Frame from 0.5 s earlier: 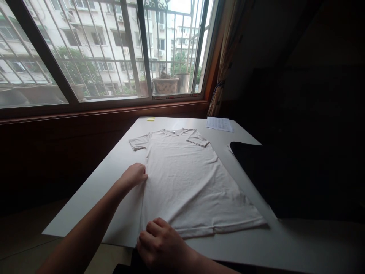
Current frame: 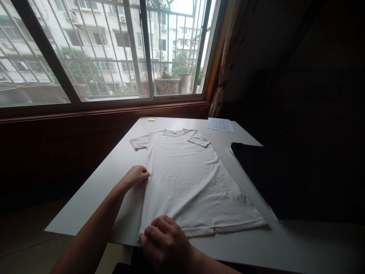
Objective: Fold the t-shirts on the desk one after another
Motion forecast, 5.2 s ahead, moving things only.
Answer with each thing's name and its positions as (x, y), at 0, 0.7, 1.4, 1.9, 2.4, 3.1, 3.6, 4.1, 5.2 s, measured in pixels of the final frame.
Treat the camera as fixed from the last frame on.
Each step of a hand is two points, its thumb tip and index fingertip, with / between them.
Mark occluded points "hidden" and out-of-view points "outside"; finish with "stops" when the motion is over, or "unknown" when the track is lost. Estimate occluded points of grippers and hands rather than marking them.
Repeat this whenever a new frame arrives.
left hand: (147, 175)/(147, 180) (140, 203)/(145, 206) (143, 200)/(140, 206) (142, 204)/(145, 208) (144, 193)/(147, 195) (163, 161)/(160, 152) (164, 156)/(158, 149) (164, 159)/(159, 151) (162, 153)/(158, 147)
right hand: (145, 242)/(144, 242) (147, 239)/(142, 239) (150, 239)/(145, 238) (142, 249)/(145, 248) (141, 256)/(146, 257) (198, 194)/(192, 180) (211, 200)/(208, 182) (213, 207)/(212, 187) (196, 144)/(199, 139)

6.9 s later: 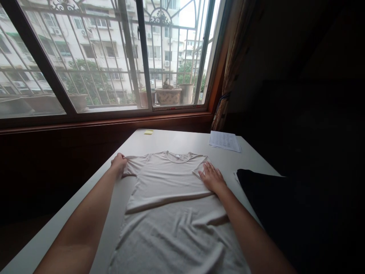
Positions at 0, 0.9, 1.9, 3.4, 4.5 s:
white t-shirt: (178, 208) (178, 208) (171, 203) (170, 196) (175, 209)
right hand: (200, 171)/(205, 164) (200, 171)/(204, 164) (162, 165)/(162, 165) (153, 160)/(152, 155) (200, 178)/(202, 169)

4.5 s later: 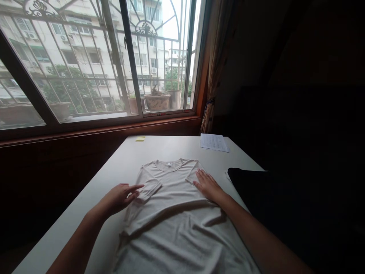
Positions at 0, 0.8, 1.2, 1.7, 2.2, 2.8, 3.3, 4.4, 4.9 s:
white t-shirt: (174, 216) (174, 209) (174, 207) (173, 207) (173, 207) (173, 209) (172, 216) (174, 234) (176, 238)
left hand: (137, 192)/(145, 186) (156, 173)/(151, 165) (156, 171)/(151, 164) (157, 172)/(151, 163) (156, 172)/(150, 163) (157, 178)/(156, 168) (141, 220)/(143, 199) outside unknown
right hand: (195, 181)/(196, 172) (190, 168)/(193, 161) (190, 166)/(192, 160) (188, 168)/(189, 160) (187, 170)/(190, 162) (188, 176)/(189, 167) (204, 214)/(201, 195) outside outside

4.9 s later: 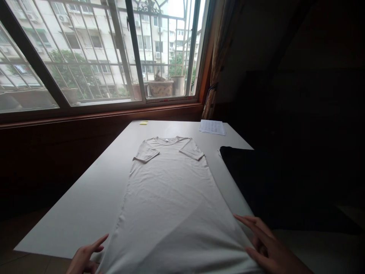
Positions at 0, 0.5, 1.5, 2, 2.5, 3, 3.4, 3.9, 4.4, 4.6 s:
white t-shirt: (171, 192) (171, 190) (171, 190) (171, 190) (172, 185) (172, 181) (170, 183) (170, 181) (169, 177) (169, 174)
right hand: (246, 246)/(233, 218) (229, 225)/(221, 207) (203, 205)/(200, 185) (191, 156)/(192, 150) (187, 156)/(190, 149) (186, 153)/(190, 147) (187, 158)/(190, 150) (185, 150)/(185, 145) (178, 143)/(179, 140) (178, 143)/(178, 139)

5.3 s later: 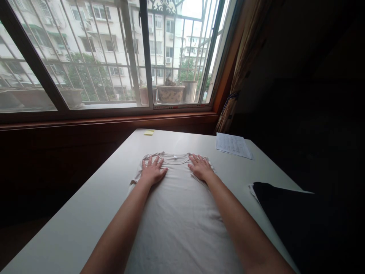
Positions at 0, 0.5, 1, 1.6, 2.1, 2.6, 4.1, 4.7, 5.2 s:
white t-shirt: (177, 211) (177, 211) (177, 212) (176, 209) (176, 221) (175, 217) (156, 222) (167, 233) (166, 233)
left hand: (167, 169)/(164, 160) (167, 168)/(164, 160) (146, 160)/(144, 157) (150, 147)/(148, 145) (145, 138)/(143, 138) (147, 140)/(144, 141) (129, 172)/(129, 164) (117, 193)/(117, 178) (116, 197)/(122, 184)
right hand: (189, 164)/(190, 157) (192, 162)/(193, 156) (204, 162)/(205, 160) (203, 151)/(204, 147) (211, 142)/(212, 140) (206, 146)/(208, 144) outside outside (232, 264)/(227, 230)

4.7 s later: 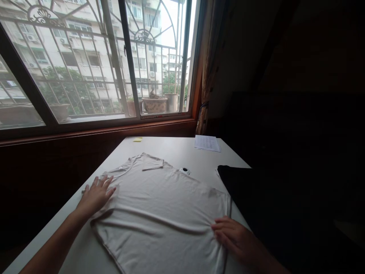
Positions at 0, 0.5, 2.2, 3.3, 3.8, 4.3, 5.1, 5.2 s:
white t-shirt: (157, 207) (157, 210) (158, 222) (158, 218) (158, 218) (158, 217) (157, 214) (157, 213)
left hand: (114, 188)/(113, 177) (114, 192)/(117, 182) (106, 227)/(112, 210) (137, 176)/(134, 169) (130, 173)/(130, 167) (116, 170)/(118, 169) (113, 172)/(114, 172) (114, 170)/(114, 170)
right hand: (216, 233)/(209, 234) (202, 219)/(200, 200) outside/(206, 241) (190, 176)/(194, 169) (203, 173)/(203, 167) (206, 170)/(203, 172) (204, 169)/(204, 170) (204, 167)/(203, 168)

